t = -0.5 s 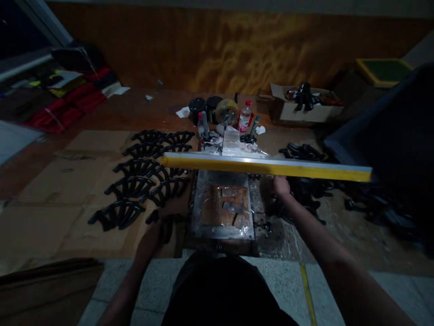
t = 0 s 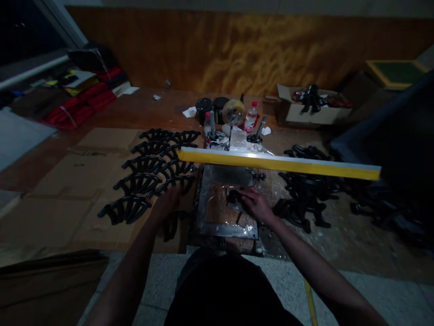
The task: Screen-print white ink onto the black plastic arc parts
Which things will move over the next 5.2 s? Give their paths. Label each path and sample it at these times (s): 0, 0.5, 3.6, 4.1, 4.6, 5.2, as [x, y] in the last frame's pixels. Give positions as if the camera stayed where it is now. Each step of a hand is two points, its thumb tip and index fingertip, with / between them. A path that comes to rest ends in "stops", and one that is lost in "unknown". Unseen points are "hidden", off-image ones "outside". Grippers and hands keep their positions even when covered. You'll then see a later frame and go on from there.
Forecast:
aluminium screen-printing frame: [258, 159] [240, 199] [254, 157] [254, 157] [243, 200] [236, 199]
ink-covered squeegee: [238, 139] [238, 139] [238, 139] [238, 139] [238, 139] [231, 208]
black plastic arc part: [236, 198] hidden hidden hidden [147, 229] [147, 229]

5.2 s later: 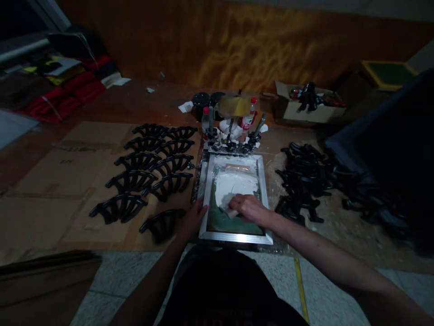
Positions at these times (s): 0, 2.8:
aluminium screen-printing frame: [235, 197] [245, 194]
ink-covered squeegee: [230, 206] [233, 155]
left hand: [205, 205]/[205, 198] [197, 186]/[204, 186]

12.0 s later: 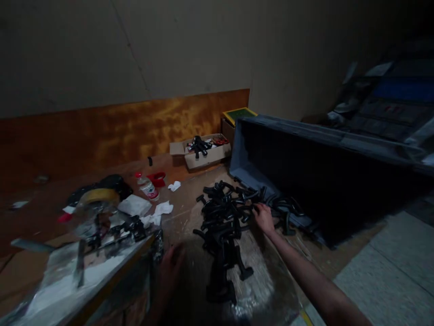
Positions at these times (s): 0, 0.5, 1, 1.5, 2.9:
aluminium screen-printing frame: [85, 281] [85, 281] [85, 281] [85, 281] outside
pile of black plastic arc parts: [222, 231] [224, 219] [223, 238] [223, 256] outside
right hand: [254, 210]/[253, 205] [237, 194]/[241, 188] [235, 210]/[236, 205] [234, 220]/[235, 217] unknown

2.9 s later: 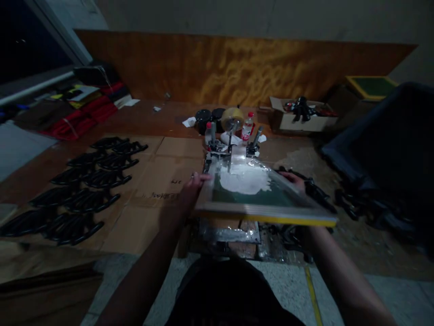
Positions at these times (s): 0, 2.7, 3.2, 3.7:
aluminium screen-printing frame: [251, 188] [255, 165] [255, 164] [240, 206]
black plastic arc part: hidden [261, 193] [233, 204] hidden
left hand: [199, 174]/[211, 178] [186, 196]/[185, 200] [200, 147]/[212, 153] [209, 205]/[207, 195]

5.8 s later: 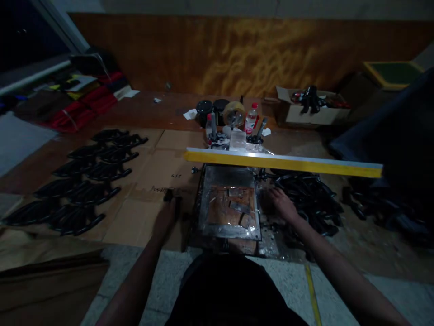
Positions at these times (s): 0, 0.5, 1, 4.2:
aluminium screen-printing frame: [261, 160] [261, 160] [245, 200] [247, 197]
black plastic arc part: [269, 195] [233, 198] hidden [158, 214]
right hand: [270, 201]/[260, 198] [239, 199]/[233, 193] unknown

